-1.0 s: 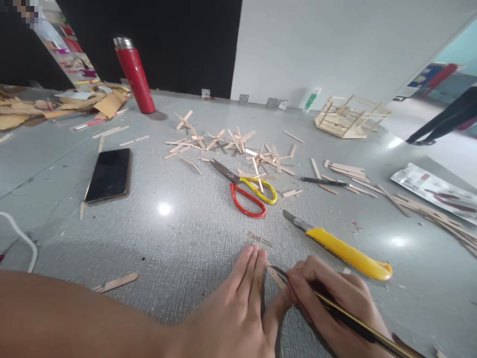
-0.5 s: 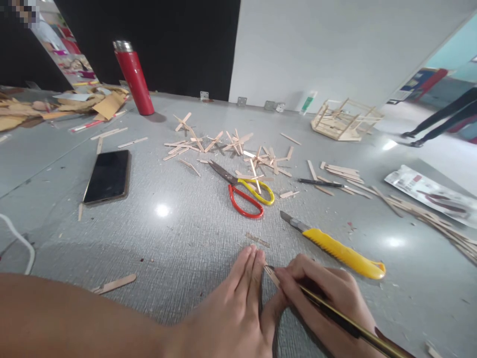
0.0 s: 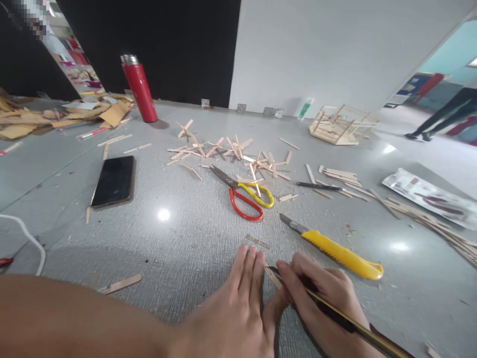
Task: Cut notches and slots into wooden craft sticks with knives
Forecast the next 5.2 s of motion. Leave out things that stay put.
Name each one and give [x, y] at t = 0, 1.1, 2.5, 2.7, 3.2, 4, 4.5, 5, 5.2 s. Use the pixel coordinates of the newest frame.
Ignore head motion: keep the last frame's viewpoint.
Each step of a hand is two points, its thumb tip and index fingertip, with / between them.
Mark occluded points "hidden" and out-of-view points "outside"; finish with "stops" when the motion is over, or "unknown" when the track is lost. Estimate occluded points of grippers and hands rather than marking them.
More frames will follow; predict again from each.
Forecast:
slim gold and black craft knife: [340, 317] [341, 314] [341, 248] [334, 245] [337, 248] [339, 307] [345, 287] [340, 286] [336, 286]
left hand: outside/[282, 281] outside/[283, 280] [285, 330]/[290, 285] [280, 319]/[288, 284] [285, 328]/[288, 284] outside/[295, 279] outside/[290, 281] outside/[290, 280] outside/[289, 279]
right hand: [278, 263]/[300, 297] [281, 265]/[302, 303] [330, 237]/[331, 270] [317, 238]/[316, 263] [330, 235]/[322, 278] [302, 268]/[307, 277] [281, 255]/[296, 278] [277, 249]/[296, 282] [275, 250]/[294, 281]

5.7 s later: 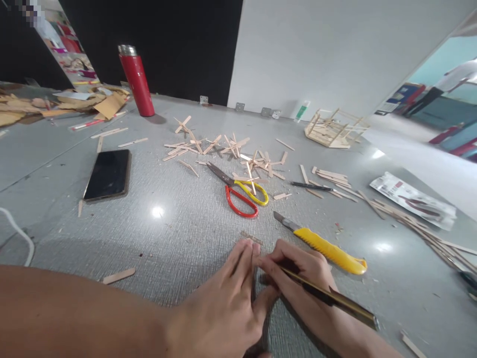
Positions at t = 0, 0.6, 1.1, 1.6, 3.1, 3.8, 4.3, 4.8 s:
slim gold and black craft knife: [323, 293] [322, 292] [323, 282] [338, 282] [325, 274] [329, 277] [322, 284] [321, 284]
left hand: [278, 354]/[275, 275] [277, 357]/[274, 270] outside/[274, 273] outside/[279, 273] outside/[276, 271] outside/[287, 271] outside/[288, 277] outside/[283, 276]
right hand: [260, 252]/[282, 282] [266, 250]/[288, 279] [266, 244]/[288, 274] [283, 239]/[293, 274] [264, 250]/[276, 231] [290, 236]/[279, 241] [280, 241]/[272, 243] [278, 243]/[270, 244]

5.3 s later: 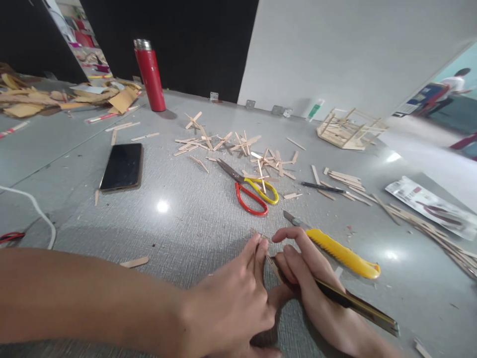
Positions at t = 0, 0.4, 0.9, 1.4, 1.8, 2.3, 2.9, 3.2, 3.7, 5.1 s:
slim gold and black craft knife: [334, 294] [339, 301] [352, 289] [341, 296] [339, 303] [343, 309] [347, 310] [346, 302] [348, 305] [356, 273]
wooden craft stick with marked slot: [274, 271] [275, 271] [278, 272] [279, 273] [278, 273] [275, 271] [275, 272] [276, 273] [273, 269] [284, 264]
left hand: outside/[279, 278] outside/[282, 277] outside/[294, 278] outside/[288, 278] outside/[283, 280] outside/[274, 281] outside/[280, 276] outside/[282, 278] outside/[294, 281] [278, 338]/[280, 277]
right hand: [289, 244]/[274, 246] [289, 245]/[277, 251] [306, 240]/[298, 246] [297, 244]/[284, 247] [291, 248]/[280, 248] [289, 255]/[280, 261] [292, 251]/[289, 270] [295, 252]/[284, 257] [295, 247]/[284, 244] [331, 228]/[310, 256]

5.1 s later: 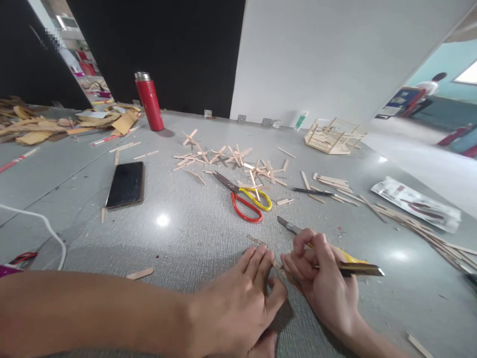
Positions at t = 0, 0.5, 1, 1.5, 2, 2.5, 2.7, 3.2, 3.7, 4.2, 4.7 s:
slim gold and black craft knife: [337, 267] [340, 274] [339, 271] [343, 270] [349, 269] [330, 262] [329, 263] [331, 269] [331, 271] [336, 274] [337, 273]
left hand: [276, 337]/[275, 278] [274, 333]/[269, 280] [273, 333]/[268, 281] [272, 335]/[269, 282] [271, 338]/[267, 285] [270, 334]/[269, 286] [270, 335]/[269, 287] [274, 335]/[271, 285] [272, 325]/[270, 275] [270, 316]/[271, 274] [271, 317]/[272, 275]
right hand: [313, 228]/[299, 256] [324, 231]/[306, 259] [325, 233]/[309, 258] [342, 233]/[315, 257] [348, 228]/[327, 257] [311, 228]/[311, 258] [310, 229]/[311, 259] [310, 231]/[309, 262] [308, 230]/[305, 257] [315, 232]/[308, 258] [316, 233]/[309, 259]

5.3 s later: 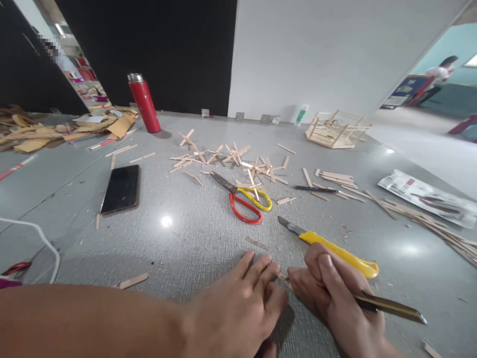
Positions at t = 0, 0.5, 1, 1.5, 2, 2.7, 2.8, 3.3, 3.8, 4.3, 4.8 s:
slim gold and black craft knife: [356, 299] [352, 303] [356, 297] hidden hidden hidden hidden hidden hidden [411, 287] [371, 258]
wooden craft stick with marked slot: [284, 279] [283, 279] [285, 283] [325, 320] hidden hidden hidden hidden [356, 295] [281, 275] [280, 277]
left hand: [273, 324]/[275, 285] [270, 335]/[276, 286] [277, 338]/[279, 291] [331, 308]/[298, 320] unknown
right hand: [314, 252]/[322, 285] [316, 252]/[319, 284] [317, 246]/[323, 281] [455, 269]/[449, 348] unknown

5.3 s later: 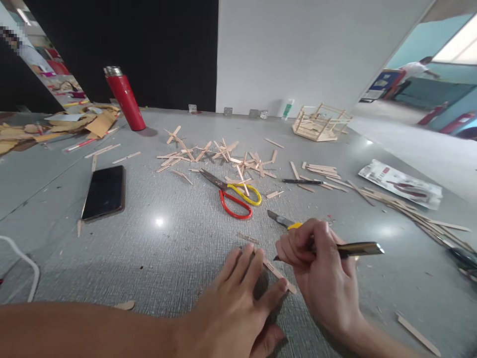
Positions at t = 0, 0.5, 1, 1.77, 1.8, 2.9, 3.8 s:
slim gold and black craft knife: [333, 251] [324, 235] [305, 207] stops
large yellow utility knife: [295, 226] [295, 226] [295, 226] [344, 228] [339, 230] [328, 243] [353, 291]
wooden craft stick with marked slot: [274, 270] [272, 269] [265, 263] [268, 262] [268, 262] [267, 262] [268, 269]
left hand: [281, 340]/[286, 283] [275, 328]/[284, 279] [268, 321]/[275, 272] [271, 322]/[287, 277] [273, 323]/[288, 277] [276, 321]/[285, 274] [257, 283]/[258, 243]
right hand: [316, 216]/[304, 252] [298, 212]/[293, 222] [328, 230]/[290, 223] [315, 197]/[328, 235] [311, 198]/[325, 236] [301, 211]/[314, 248] [311, 242]/[318, 282]

